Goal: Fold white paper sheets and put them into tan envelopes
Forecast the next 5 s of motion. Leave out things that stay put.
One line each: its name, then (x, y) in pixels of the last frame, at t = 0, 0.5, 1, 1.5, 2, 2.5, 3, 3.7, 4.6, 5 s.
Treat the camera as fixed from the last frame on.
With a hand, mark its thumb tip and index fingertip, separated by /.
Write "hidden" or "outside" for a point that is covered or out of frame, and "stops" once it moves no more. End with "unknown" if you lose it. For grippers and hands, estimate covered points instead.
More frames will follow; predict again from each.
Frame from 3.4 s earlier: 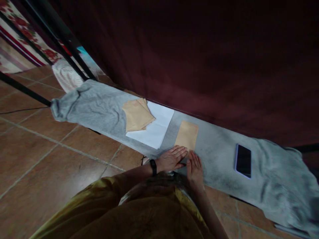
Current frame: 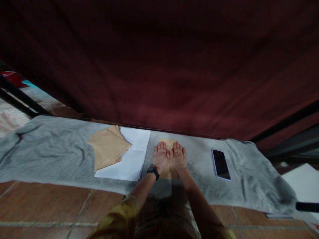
left hand: (168, 152)/(164, 144) (168, 153)/(167, 144) (168, 162)/(168, 152) (169, 183)/(171, 170) (169, 188)/(170, 172) (166, 188)/(166, 171) (166, 183)/(165, 169) (175, 161)/(174, 150) unknown
right hand: (171, 151)/(175, 144) (172, 159)/(171, 151) (171, 162)/(171, 154) (171, 163)/(172, 154) (168, 174)/(166, 163) (170, 182)/(172, 169) (173, 185)/(176, 172) (174, 185)/(174, 172) (181, 184)/(179, 171) (189, 181)/(191, 170)

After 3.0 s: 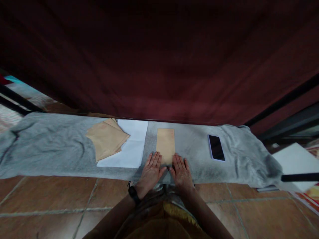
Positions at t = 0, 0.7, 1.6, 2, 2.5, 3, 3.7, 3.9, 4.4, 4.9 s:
tan envelope: (165, 146) (165, 146) (166, 144) (171, 145) (169, 151) stops
left hand: (165, 168)/(163, 156) (173, 148)/(171, 138) unknown
right hand: (172, 169)/(174, 157) (173, 168)/(172, 157) (179, 167)/(177, 156) (186, 164)/(188, 155) (172, 158)/(169, 150) (165, 151)/(163, 144) (179, 149)/(182, 141) stops

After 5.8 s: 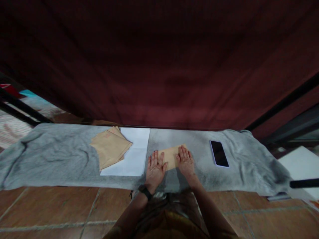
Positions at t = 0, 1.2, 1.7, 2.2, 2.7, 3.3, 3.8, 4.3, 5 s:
tan envelope: (170, 158) (170, 158) (170, 165) (167, 152) stops
left hand: (165, 163)/(162, 153) (159, 157)/(159, 151) (158, 161)/(160, 163) (162, 164)/(162, 163) (168, 159)/(167, 150) (170, 147)/(168, 139) (174, 151)/(174, 143) (174, 158)/(176, 150) (174, 171)/(178, 162)
right hand: (178, 156)/(180, 148) (181, 165)/(185, 156) (184, 164)/(184, 155) (175, 167)/(174, 157) (172, 169)/(171, 160) (171, 169)/(171, 160) (172, 170)/(171, 162) (176, 170)/(174, 159) (179, 172)/(175, 158)

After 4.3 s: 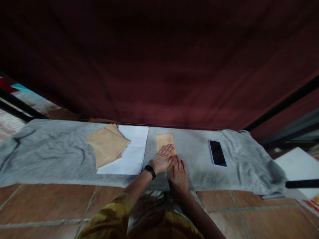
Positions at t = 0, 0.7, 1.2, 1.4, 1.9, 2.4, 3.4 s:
left hand: (173, 157)/(175, 149) (172, 170)/(176, 161) (170, 180)/(173, 167) (168, 182)/(170, 167) (165, 183)/(166, 168) (163, 184)/(165, 170) unknown
right hand: (174, 169)/(173, 158) (177, 171)/(174, 157) (174, 170)/(171, 160) (171, 176)/(168, 165) (173, 180)/(174, 168) (167, 183)/(165, 171) (169, 181)/(171, 168)

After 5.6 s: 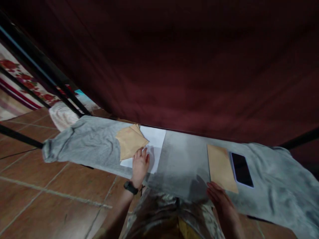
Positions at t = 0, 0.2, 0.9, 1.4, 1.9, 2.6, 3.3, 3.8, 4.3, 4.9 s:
white paper sheet: (148, 149) (148, 149) (149, 149) (169, 159) (184, 163) (185, 159) stops
left hand: (146, 155)/(147, 149) (147, 158)/(148, 153) (150, 161)/(151, 163) (182, 178)/(187, 176) (185, 183)/(184, 168) (177, 175)/(181, 164) (173, 172)/(170, 161) (180, 169)/(182, 158) (173, 163)/(169, 153) (184, 150)/(184, 143)
right hand: (217, 193)/(211, 187) (196, 185)/(194, 179) (185, 185)/(179, 177) (192, 174)/(188, 170) (199, 171)/(198, 165) (181, 173)/(181, 163) (194, 174)/(202, 165) (183, 168)/(185, 158) (192, 168)/(199, 159) (185, 149)/(184, 143)

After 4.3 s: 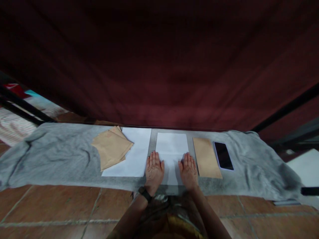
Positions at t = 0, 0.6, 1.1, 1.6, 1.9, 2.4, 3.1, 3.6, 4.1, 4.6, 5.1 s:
left hand: (161, 162)/(157, 153) (171, 147)/(171, 140) (167, 142)/(165, 135) stops
right hand: (180, 164)/(186, 154) (173, 146)/(171, 140) (174, 142)/(176, 135) (173, 142)/(174, 136) (171, 142)/(171, 136) (175, 142)/(176, 136) (171, 175)/(168, 165) (171, 176)/(168, 165) (171, 176)/(168, 165) (172, 176)/(168, 166) (176, 172)/(170, 165)

